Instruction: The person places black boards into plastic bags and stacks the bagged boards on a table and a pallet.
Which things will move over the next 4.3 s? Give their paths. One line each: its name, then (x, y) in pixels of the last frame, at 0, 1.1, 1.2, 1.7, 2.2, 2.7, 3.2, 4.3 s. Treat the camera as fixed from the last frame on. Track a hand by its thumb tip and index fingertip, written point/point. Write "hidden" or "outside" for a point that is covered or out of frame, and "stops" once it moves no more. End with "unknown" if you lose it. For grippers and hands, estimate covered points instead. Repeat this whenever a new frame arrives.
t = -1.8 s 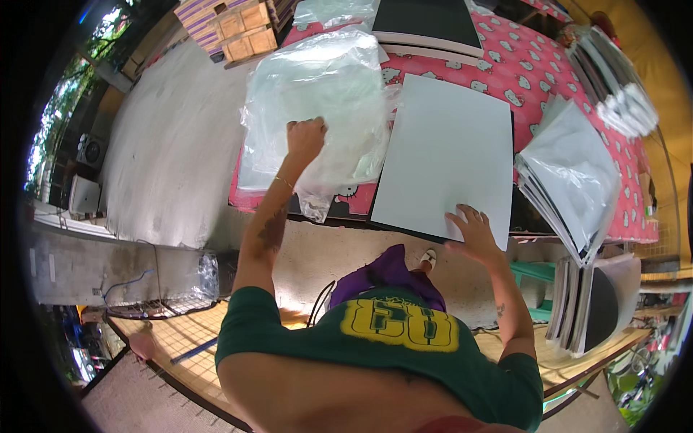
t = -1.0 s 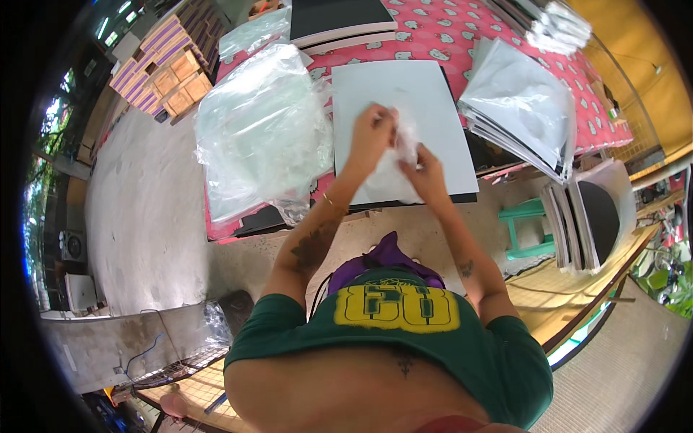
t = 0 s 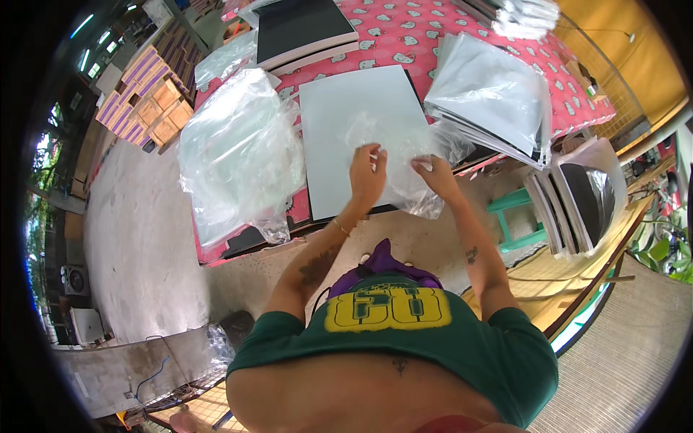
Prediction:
black board with white back: (366, 139) (366, 139) (366, 139) (366, 139) (366, 139) (366, 139) (366, 139) (373, 178)
clear plastic bag: (406, 162) (374, 150) (379, 158) (393, 177) (399, 160) (420, 173) (373, 192) (374, 216)
left hand: (387, 153)/(379, 146) (380, 157)/(372, 144) (391, 169)/(385, 161) (365, 142)/(365, 145) (345, 159)/(355, 154) (341, 213)/(322, 202) (285, 154)/(300, 150) (241, 228)/(249, 209)
right hand: (412, 162)/(418, 159) (401, 158)/(402, 150) (398, 165)/(391, 163) (414, 167)/(404, 157) (456, 159)/(458, 149) (495, 130)/(478, 127) (462, 204)/(451, 202) (514, 170)/(497, 149)

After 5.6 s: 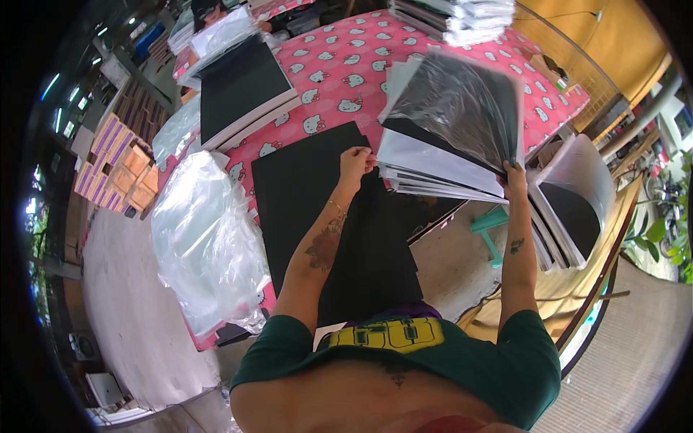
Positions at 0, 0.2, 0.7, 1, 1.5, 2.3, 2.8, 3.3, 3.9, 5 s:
black board with white back: (457, 114) (451, 119) (445, 131) stops
clear plastic bag: (459, 106) (453, 113) (446, 125) stops
clear plastic bag: hidden hidden (205, 252) (205, 252) (209, 266) (279, 253) (294, 250) (311, 272) (327, 232) (326, 317)
left hand: (365, 150)/(368, 151) (342, 172)/(345, 171) (218, 268)/(215, 262) (224, 273)/(214, 264) (217, 251)/(217, 251) (246, 242)/(253, 246) (238, 226)/(239, 231) (277, 239)/(256, 208) (263, 294)/(241, 290) (220, 294)/(237, 286)
right hand: (502, 157)/(503, 160) (503, 164)/(502, 166) (427, 174)/(430, 147) (408, 164)/(400, 156) (293, 228)/(291, 229) (336, 221)/(330, 233) (354, 249)/(350, 244) (346, 272)/(329, 270) (402, 250)/(412, 223) (434, 304)/(419, 303)

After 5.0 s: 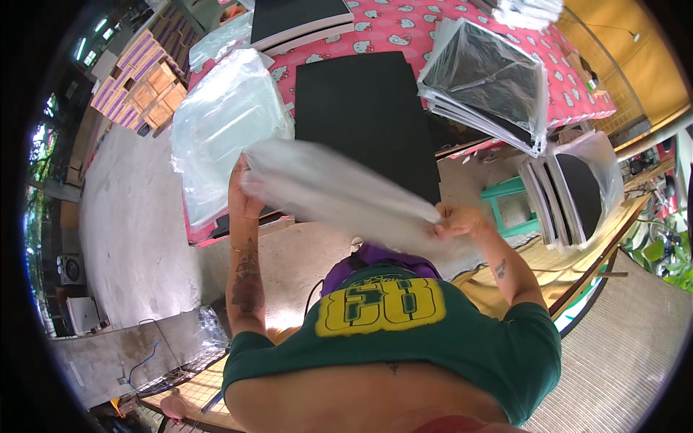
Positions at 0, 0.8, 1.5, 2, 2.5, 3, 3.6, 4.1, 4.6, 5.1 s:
black board with white back: (363, 128) (358, 142) (378, 16) (359, 27) (336, 26) (405, 27) (475, 78) (480, 78) (486, 77) (486, 77)
clear plastic bag: (346, 195) (363, 216) (374, 8) (355, 11) (332, 9) (406, 23) (477, 76) (481, 74) (488, 73) (488, 73)
clear plastic bag: hidden hidden hidden hidden hidden hidden (227, 137) (227, 137) (297, 138) (334, 118)
left hand: (241, 156)/(262, 153) (281, 211)/(280, 200) (297, 79)/(299, 78) (283, 25)/(282, 17) (258, 47)/(257, 47) (344, 63)/(348, 61) (382, 98)/(385, 99) (226, 184)/(216, 176) (271, 125)/(269, 131) (318, 107)/(316, 105)
right hand: (454, 209)/(438, 208) (454, 212)/(453, 198) (461, 82)/(450, 79) outside outside (469, 102)/(467, 102) (518, 127)/(518, 126) (476, 117)/(485, 108) (310, 122)/(306, 121) (347, 106)/(342, 102)

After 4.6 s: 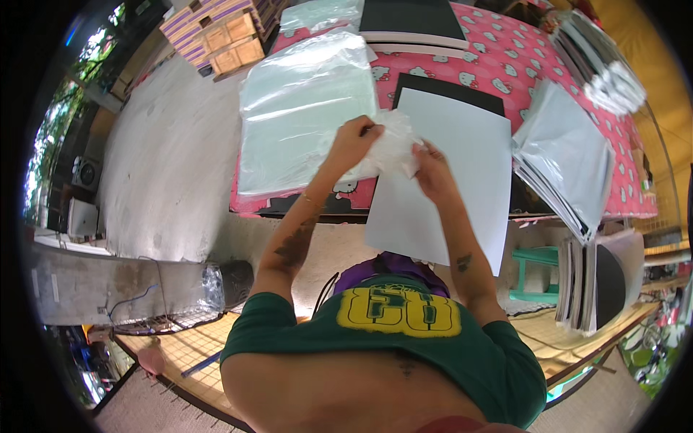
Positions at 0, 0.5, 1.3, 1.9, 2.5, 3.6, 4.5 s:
clear plastic bag: (388, 146) (436, 146) (476, 152) (495, 143) (503, 185) (524, 255) (470, 254)
left hand: (380, 128)/(373, 132) (439, 135)/(434, 130) (464, 100)/(449, 104) (431, 70)/(420, 77) (450, 173)/(476, 156) (419, 256)/(414, 244) (372, 210)/(391, 206)
right hand: (421, 144)/(412, 138) (465, 146)/(459, 139) (544, 137)/(528, 140) (538, 167)/(528, 152) (543, 193)/(551, 179) (603, 229)/(587, 215) (548, 260)/(532, 248)

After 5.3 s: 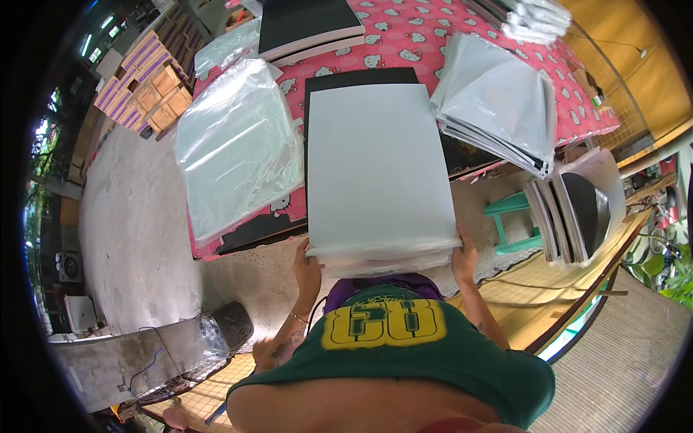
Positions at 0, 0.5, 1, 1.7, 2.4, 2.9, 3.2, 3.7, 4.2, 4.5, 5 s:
black board with white back: (378, 171) (368, 94) (358, 24) (503, 81) (496, 95) stops
clear plastic bag: (383, 255) (378, 97) (360, 22) (503, 78) (498, 91) stops
clear plastic bag: hidden hidden hidden (247, 134) (241, 143) (275, 177) (274, 172) (326, 152) (442, 158) (376, 175) (353, 173)
clear plastic bag: hidden hidden hidden hidden hidden hidden (213, 184) (246, 139) (165, 173) (213, 132) (249, 142)
left hand: (312, 255)/(307, 240) (182, 128)/(192, 99) (281, 114)/(285, 111) (439, 83)/(438, 86) (244, 176)/(242, 179) (284, 160)/(283, 160) (280, 156)/(279, 152) (222, 134)/(226, 138) (111, 164)/(112, 168) (251, 145)/(248, 139) (330, 151)/(329, 155)
right hand: (460, 240)/(466, 226) (549, 104)/(535, 78) (449, 90)/(444, 89) (547, 134)/(548, 136) (514, 128)/(521, 127) (298, 166)/(294, 172) (330, 155)/(327, 163) (453, 126)/(443, 125) (550, 173)/(537, 166) (437, 160)/(427, 155) (402, 173)/(399, 172)

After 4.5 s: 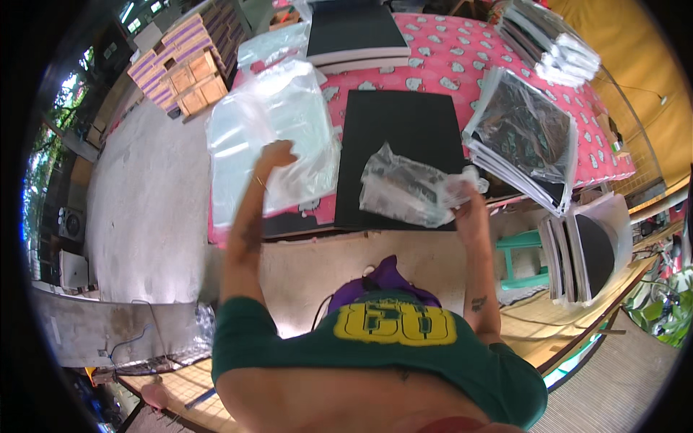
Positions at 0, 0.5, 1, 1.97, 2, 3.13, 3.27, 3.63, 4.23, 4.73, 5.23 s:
black board with white back: (400, 155) (400, 155) (400, 155) (400, 155) (400, 155) (400, 155) (400, 155) (400, 155) (402, 167) (400, 188) (408, 60)
clear plastic bag: (417, 189) (402, 182) (389, 205) (432, 220) (435, 216) (462, 232) (449, 232) (432, 218) (410, 238) (421, 225) (412, 38)
clear plastic bag: (260, 119) (297, 137) stops
left hand: (292, 140)/(288, 134) (374, 160)/(372, 164) (310, 172)/(305, 158) (435, 195)/(440, 163) (420, 184)/(418, 162) (339, 229)/(330, 226) (335, 203)/(332, 201) (308, 151)/(324, 161) (334, 227)/(328, 217) (295, 213)/(302, 193) (297, 61)/(305, 56)
right hand: (470, 185)/(461, 179) (441, 192)/(438, 191) (489, 183)/(476, 166) (470, 203)/(470, 198) (472, 203)/(471, 198) (529, 195)/(517, 193) (515, 208)/(507, 210) (514, 188)/(497, 184) (464, 235)/(475, 223) (501, 235)/(500, 207) (511, 87)/(503, 78)

